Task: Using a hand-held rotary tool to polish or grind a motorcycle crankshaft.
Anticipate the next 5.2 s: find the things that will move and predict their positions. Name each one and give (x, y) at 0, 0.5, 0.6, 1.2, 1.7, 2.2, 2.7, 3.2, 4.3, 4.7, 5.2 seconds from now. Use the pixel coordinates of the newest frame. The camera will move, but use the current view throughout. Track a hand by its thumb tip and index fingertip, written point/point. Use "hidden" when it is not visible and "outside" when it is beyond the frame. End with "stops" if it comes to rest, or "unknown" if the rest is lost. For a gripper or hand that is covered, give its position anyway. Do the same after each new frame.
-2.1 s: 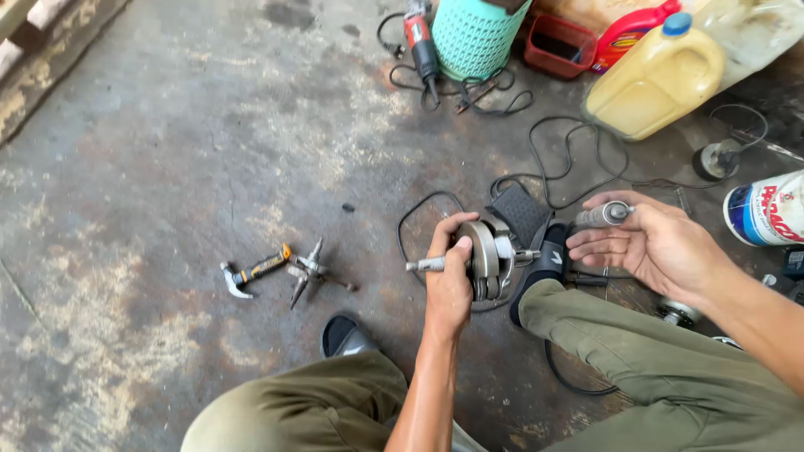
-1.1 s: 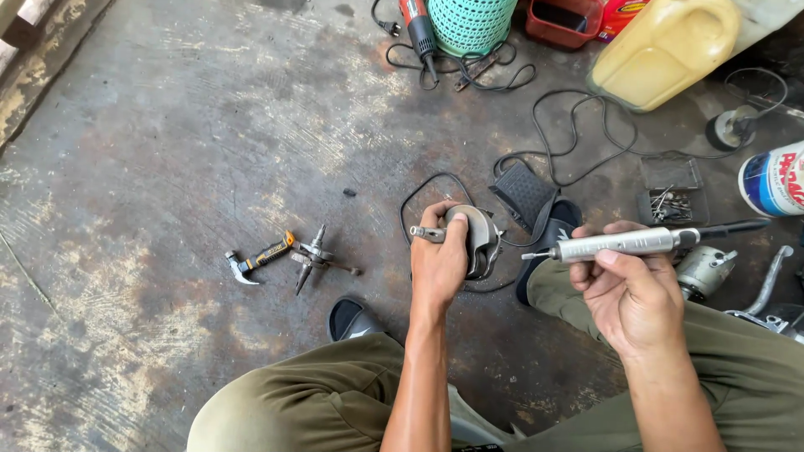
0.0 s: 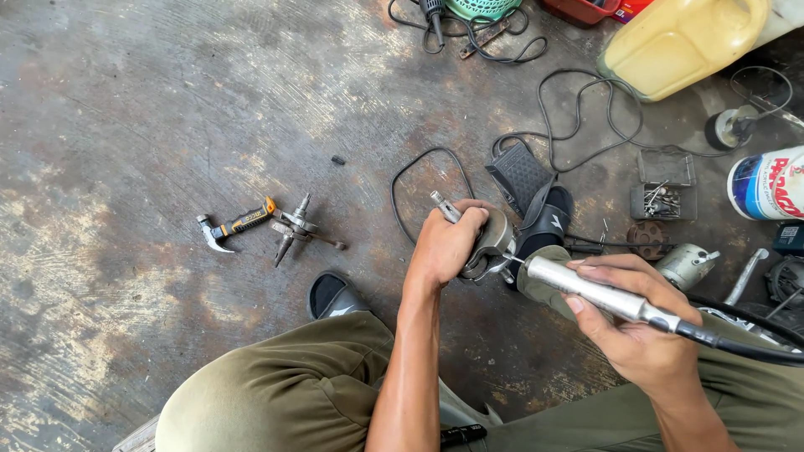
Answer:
steel motorcycle crankshaft: (486, 241) (489, 243) (489, 244) (491, 245) (489, 246) (490, 245) (488, 236) (358, 145) (312, 195) stops
silver rotary tool handpiece with flexible shaft: (594, 291) (584, 297) (583, 300) (583, 303) (586, 306) (589, 310) (593, 295) (482, 88) (405, 206) (398, 208) (393, 218)
left hand: (479, 212)/(492, 213) (483, 217)/(497, 215) (482, 218)/(497, 215) (483, 222)/(498, 215) (482, 222)/(496, 214) (483, 222)/(496, 214) (481, 213)/(492, 204) (345, 111)/(346, 121) (314, 177)/(319, 171) (310, 177)/(310, 172) (311, 178)/(311, 172)
right hand: (572, 305)/(587, 276) (561, 310)/(575, 279) (562, 312)/(575, 281) (558, 312)/(579, 290) (561, 315)/(583, 294) (564, 318)/(587, 299) (569, 303)/(591, 284) (490, 85)/(490, 81) (402, 212)/(389, 200) (395, 215)/(385, 200) (391, 225)/(380, 210)

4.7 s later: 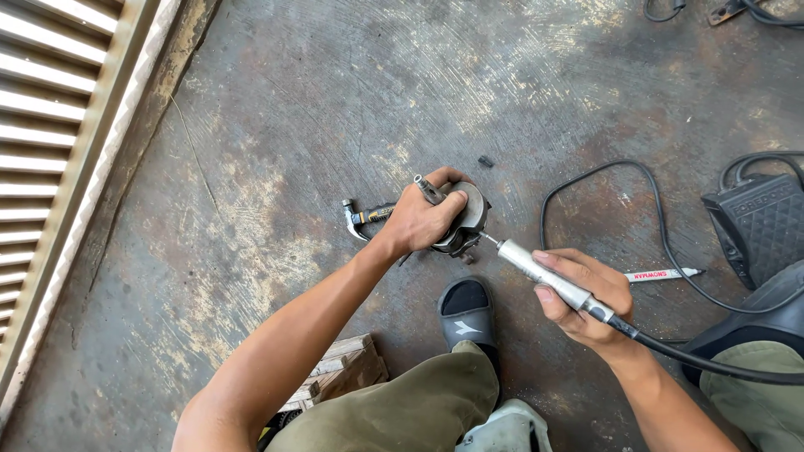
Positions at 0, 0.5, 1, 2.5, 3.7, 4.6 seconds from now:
left hand: (464, 199)/(472, 185) (464, 203)/(471, 188) (462, 203)/(470, 189) (464, 209)/(474, 198) (469, 212)/(479, 204) (473, 211)/(479, 204)

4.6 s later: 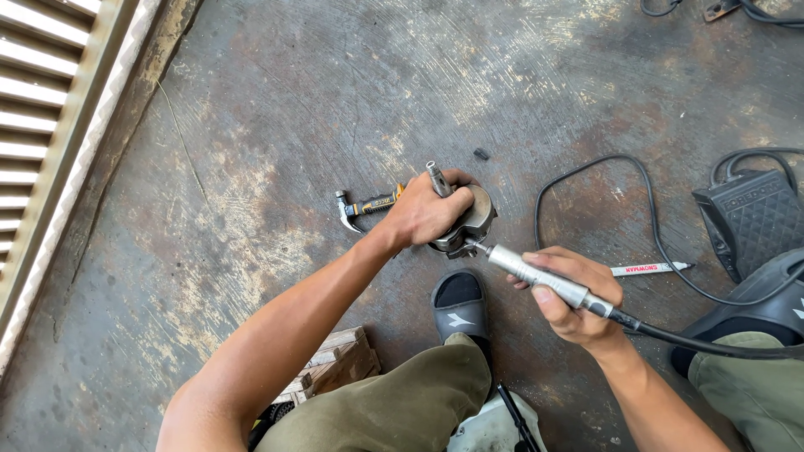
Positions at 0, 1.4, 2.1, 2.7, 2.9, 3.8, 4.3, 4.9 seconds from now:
left hand: (473, 199)/(481, 191) (470, 204)/(469, 221) (473, 205)/(466, 224) (474, 206)/(462, 227) (477, 209)/(462, 227) (474, 205)/(452, 222) stops
right hand: (539, 287)/(526, 257) (546, 280)/(532, 254) (545, 277)/(532, 254) (542, 276)/(532, 253) (551, 273)/(539, 250) (538, 270)/(530, 250) stops

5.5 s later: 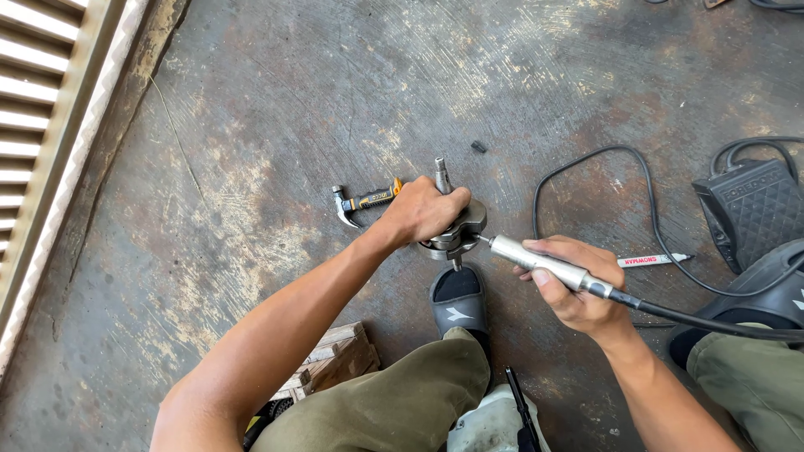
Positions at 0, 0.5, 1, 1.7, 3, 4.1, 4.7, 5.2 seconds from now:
silver rotary tool handpiece with flexible shaft: (546, 265) (540, 272) (537, 281) stops
left hand: (471, 200)/(455, 219) (469, 198)/(469, 210) (468, 195)/(469, 194) (464, 193)/(470, 185) (461, 190)/(466, 190) (460, 194)/(463, 211) stops
right hand: (539, 268)/(529, 249) (531, 277)/(522, 255) (531, 285)/(520, 257) (526, 290)/(516, 261) (527, 286)/(519, 257) (524, 292)/(518, 265) stops

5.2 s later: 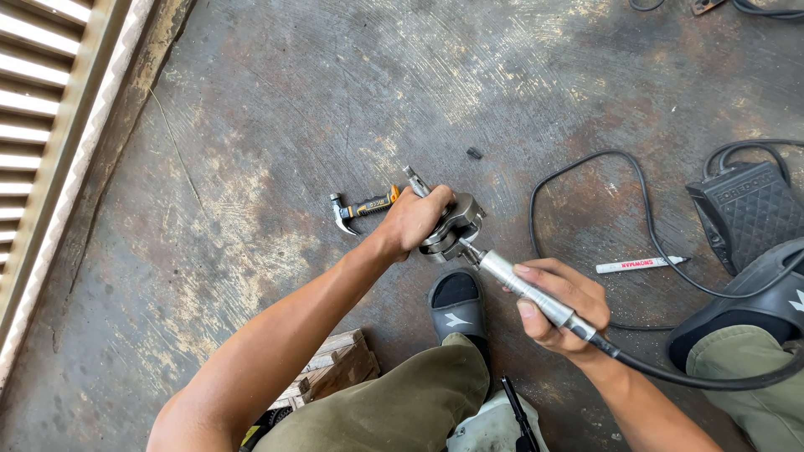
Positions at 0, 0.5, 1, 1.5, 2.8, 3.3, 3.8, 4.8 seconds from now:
silver rotary tool handpiece with flexible shaft: (534, 293) (537, 290) (540, 287) (540, 288) (546, 280) (554, 276) (560, 275) (605, 225)
left hand: (458, 200)/(459, 219) (459, 201)/(460, 219) (457, 199)/(461, 215) (458, 198)/(462, 213) (465, 197)/(474, 199) (462, 199)/(472, 195) (460, 197)/(470, 191) (439, 187)/(462, 172)
right hand: (522, 299)/(514, 270) (524, 294)/(516, 264) (527, 293)/(523, 264) (528, 292)/(524, 263) (541, 289)/(529, 260) (549, 284)/(536, 255) (554, 283)/(542, 254) (619, 206)/(644, 189)

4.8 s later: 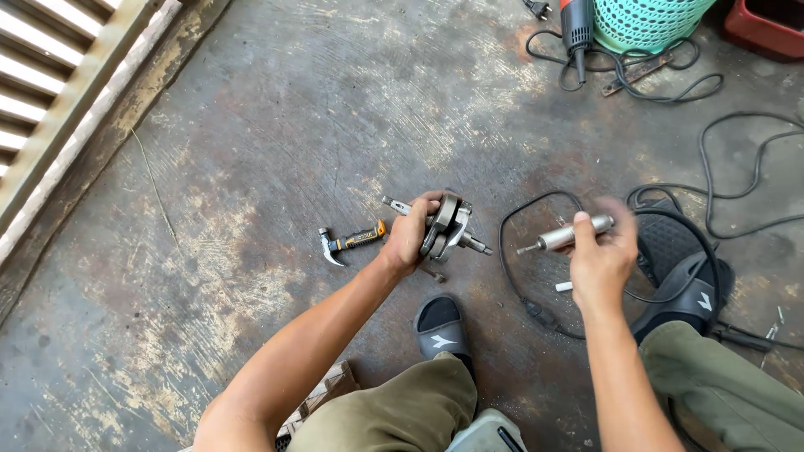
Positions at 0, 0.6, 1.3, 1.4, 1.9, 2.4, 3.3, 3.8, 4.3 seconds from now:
steel motorcycle crankshaft: (443, 227) (446, 224) (490, 245) (509, 251) (543, 265) (549, 269) (554, 274) stops
silver rotary tool handpiece with flexible shaft: (574, 232) (630, 221) (612, 252) (642, 254) (677, 258) (666, 268) (655, 268) stops
left hand: (441, 199)/(455, 189) (427, 206)/(449, 192) (470, 224)/(494, 210) (486, 230)/(510, 214) (519, 240)/(546, 225) (531, 253)/(548, 227) (538, 256)/(552, 232) stops
right hand: (584, 216)/(601, 202) (626, 234)/(657, 218) (599, 268)/(601, 227) (630, 276)/(631, 232) (667, 266)/(673, 229) (656, 276)/(669, 253) (646, 274)/(662, 256) (641, 276)/(661, 263) (641, 273)/(665, 264)

